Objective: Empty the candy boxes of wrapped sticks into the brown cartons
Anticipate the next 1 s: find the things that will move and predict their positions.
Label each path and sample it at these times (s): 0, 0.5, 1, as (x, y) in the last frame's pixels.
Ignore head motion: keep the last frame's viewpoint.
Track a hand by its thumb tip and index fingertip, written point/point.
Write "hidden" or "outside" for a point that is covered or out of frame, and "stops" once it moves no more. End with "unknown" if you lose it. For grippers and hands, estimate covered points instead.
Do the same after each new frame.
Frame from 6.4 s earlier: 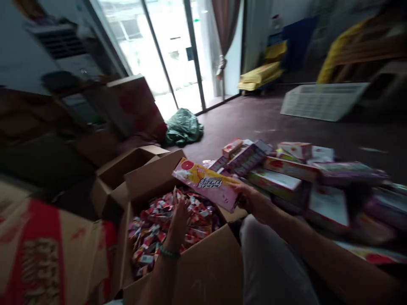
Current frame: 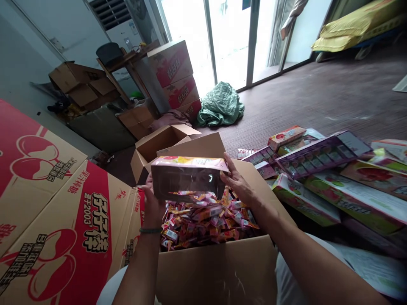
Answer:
pink and yellow candy box: (189, 177) (203, 152) (249, 136)
left hand: (143, 183)/(156, 174) (200, 186)/(193, 183) (216, 214)/(210, 194)
right hand: (222, 171)/(225, 153) (238, 160)/(221, 157) (273, 156)/(264, 154)

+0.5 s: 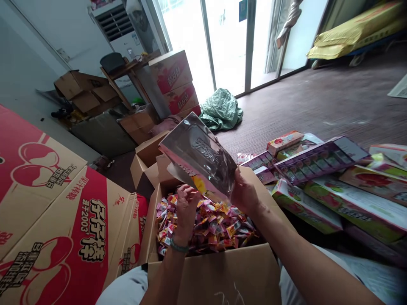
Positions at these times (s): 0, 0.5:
pink and yellow candy box: (200, 158) (245, 142)
left hand: (197, 191)/(191, 188) (215, 219)/(208, 199)
right hand: (234, 166)/(218, 162) (269, 162)/(261, 159)

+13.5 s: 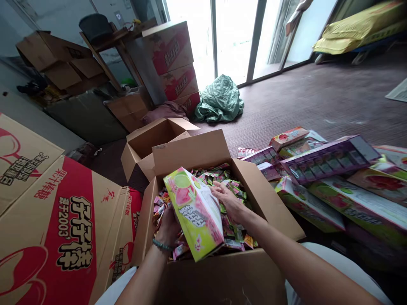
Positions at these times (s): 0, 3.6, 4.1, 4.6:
orange and white candy box: hidden outside outside (225, 217)
right hand: (211, 186)/(211, 182) outside unknown

